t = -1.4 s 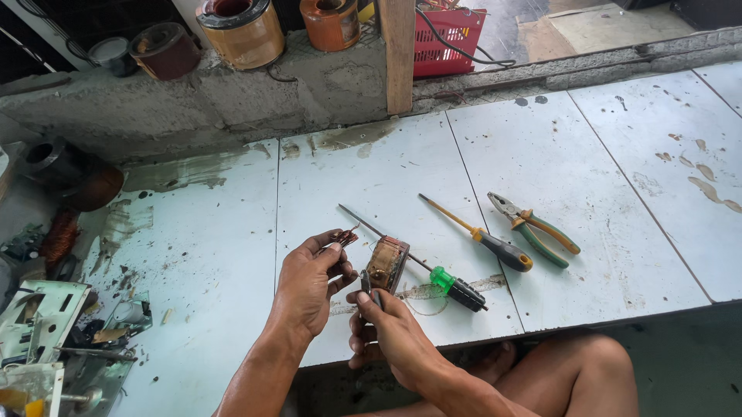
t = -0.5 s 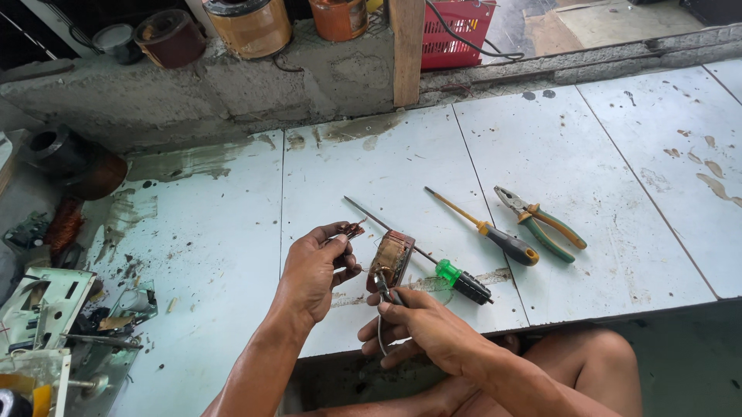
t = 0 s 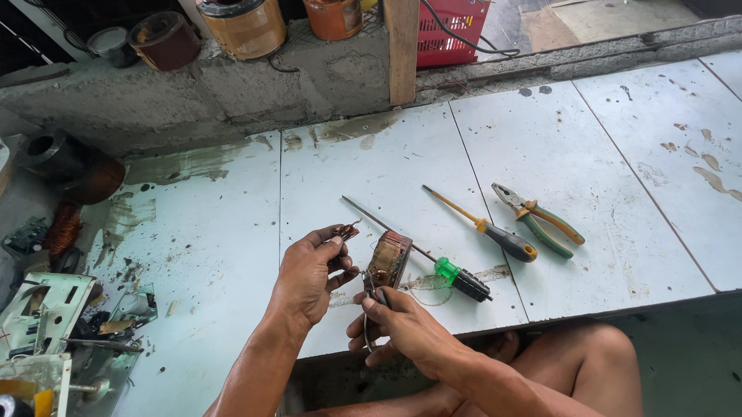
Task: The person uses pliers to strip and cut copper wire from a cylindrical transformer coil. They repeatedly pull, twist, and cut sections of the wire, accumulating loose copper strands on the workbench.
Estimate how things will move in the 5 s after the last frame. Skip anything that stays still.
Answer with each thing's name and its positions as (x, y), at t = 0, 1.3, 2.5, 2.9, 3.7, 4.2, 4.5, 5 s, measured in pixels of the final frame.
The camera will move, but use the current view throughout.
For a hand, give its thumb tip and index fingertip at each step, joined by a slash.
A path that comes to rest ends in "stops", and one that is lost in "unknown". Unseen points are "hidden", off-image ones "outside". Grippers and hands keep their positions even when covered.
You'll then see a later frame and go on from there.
cylindrical transformer coil: (388, 258) (390, 247) (398, 228) (393, 239) stops
small dark-handled cutting pliers: (372, 301) (404, 220) hidden hidden (442, 229) stops
bundle of copper wire strands: (345, 233) (344, 225) (378, 254) (400, 271) (409, 273) (408, 271) (406, 277) (410, 295)
left hand: (340, 239)/(347, 230) (333, 232)/(329, 206) (385, 258)/(401, 234) (390, 277)/(391, 282) (365, 274)/(380, 278) (359, 278)/(375, 286) (397, 288)/(394, 309) (362, 297)/(372, 304)
right hand: (364, 296)/(353, 305) (384, 229)/(407, 223) (398, 262)/(398, 250) (413, 260)/(438, 258) (422, 267)/(423, 294) (423, 270)/(437, 293) (425, 315)/(408, 251) (435, 295)/(437, 331)

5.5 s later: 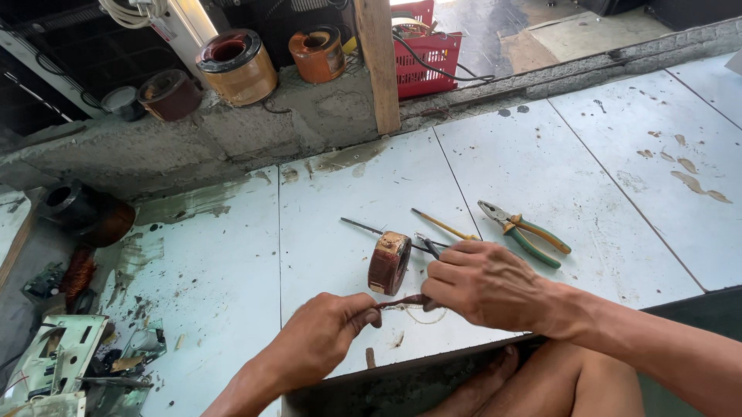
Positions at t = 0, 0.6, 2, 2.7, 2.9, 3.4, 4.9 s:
cylindrical transformer coil: (388, 263) (388, 263) (388, 263) (388, 263) (388, 263) (388, 263) (363, 293)
bundle of copper wire strands: (400, 302) (399, 304) (393, 286) (337, 191) (335, 167) (331, 162) (331, 162)
left hand: (372, 313)/(374, 327) (382, 312)/(367, 335) (348, 309)/(379, 289) (314, 201)/(322, 200) (314, 173)/(322, 173) (326, 176)/(322, 154) (377, 284)/(337, 278)
right hand: (420, 291)/(442, 292) (428, 295)/(410, 280) (417, 273)/(436, 281) (393, 336)/(384, 315) (389, 338)/(386, 314) (391, 343)/(387, 315) (421, 274)/(415, 266)

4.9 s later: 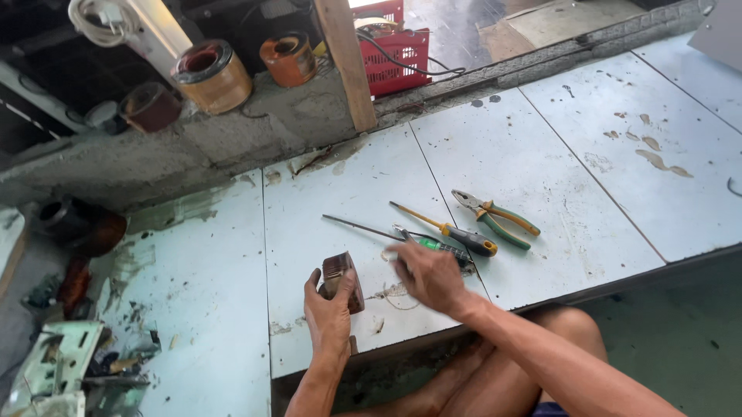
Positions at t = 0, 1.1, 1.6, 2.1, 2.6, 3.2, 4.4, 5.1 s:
cylindrical transformer coil: (342, 281) (352, 294) stops
small dark-handled cutting pliers: (417, 239) (379, 287) (372, 326) (370, 321) (374, 315) (381, 310) (364, 313) (395, 307)
left hand: (350, 271)/(316, 269) (337, 283)/(330, 270) (344, 288)/(335, 272) stops
right hand: (394, 261)/(388, 253) (378, 299)/(366, 284) (368, 326)/(373, 338) (366, 317)/(370, 337) (369, 318)/(384, 331) (378, 314)/(396, 315) (376, 298)/(358, 296) (386, 315)/(390, 309)

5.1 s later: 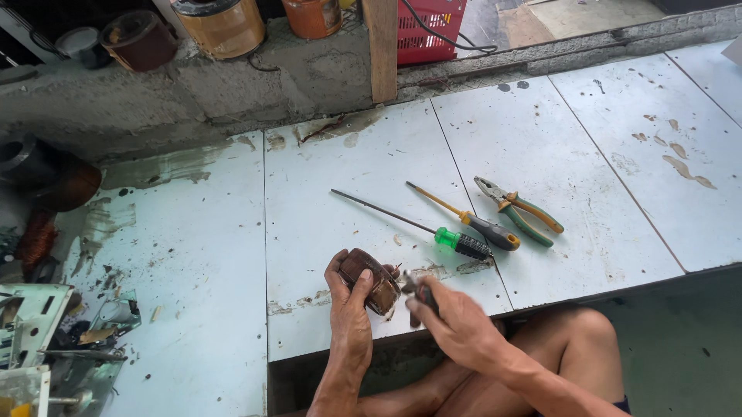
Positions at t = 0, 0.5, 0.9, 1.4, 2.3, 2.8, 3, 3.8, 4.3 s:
cylindrical transformer coil: (371, 280) (372, 285) (373, 283) (372, 281) (371, 256) (373, 256) (373, 257) (370, 260) (364, 254)
small dark-handled cutting pliers: (419, 295) (399, 312) (401, 312) (395, 304) (402, 268) (401, 284) (400, 284) (421, 265) (384, 288)
left hand: (364, 271)/(351, 253) (370, 277)/(356, 254) (371, 276)/(360, 257) (370, 275)/(362, 258) (365, 248)/(353, 231) (365, 258)/(359, 242) (366, 258)/(357, 242) (361, 254)/(353, 240) (360, 253)/(353, 235)
right hand: (410, 303)/(412, 297) (395, 309)/(398, 331) (395, 306)/(400, 328) (389, 302)/(397, 328) (393, 270)/(399, 274) (389, 281)/(403, 310) (389, 282)/(409, 306) (409, 265)/(401, 262) (394, 266)/(390, 270)

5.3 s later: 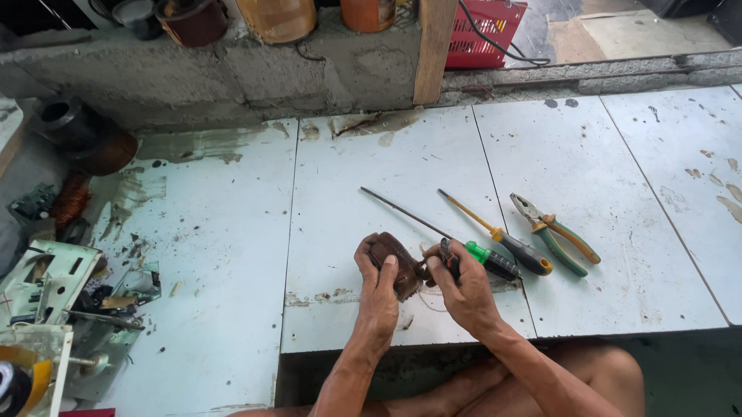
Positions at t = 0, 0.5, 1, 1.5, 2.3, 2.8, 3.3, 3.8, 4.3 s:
small dark-handled cutting pliers: (444, 261) (453, 259) (396, 319) (449, 291) (426, 304) (425, 297) (425, 292) stops
right hand: (432, 259)/(427, 258) (436, 255)/(431, 250) (402, 317)/(389, 297) (438, 299)/(435, 291) (416, 304)/(422, 321) (417, 292)/(411, 317) (412, 295)/(433, 313) (417, 297)/(433, 309) (405, 296)/(412, 304)

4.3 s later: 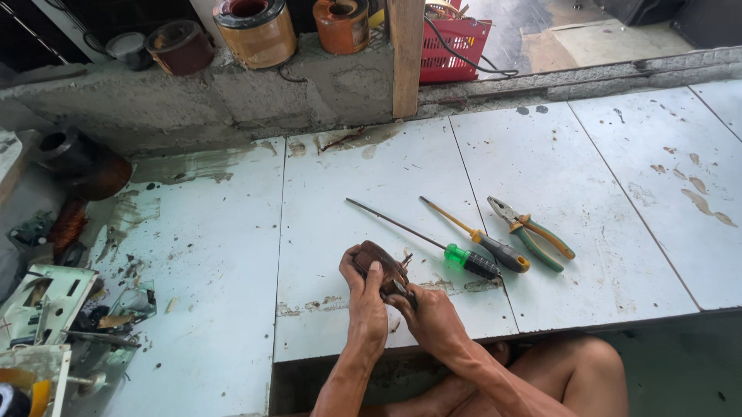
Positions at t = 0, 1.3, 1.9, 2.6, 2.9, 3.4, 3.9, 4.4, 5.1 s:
small dark-handled cutting pliers: (406, 294) (393, 282) (396, 278) (419, 303) (405, 307) (409, 302) stops
right hand: (391, 299)/(399, 306) (393, 285)/(393, 270) (396, 276)/(406, 270) (408, 309)/(425, 321) (395, 307)/(395, 326) (394, 302)/(399, 322) (398, 304)/(420, 310) (396, 301)/(410, 330) (394, 302)/(403, 309)

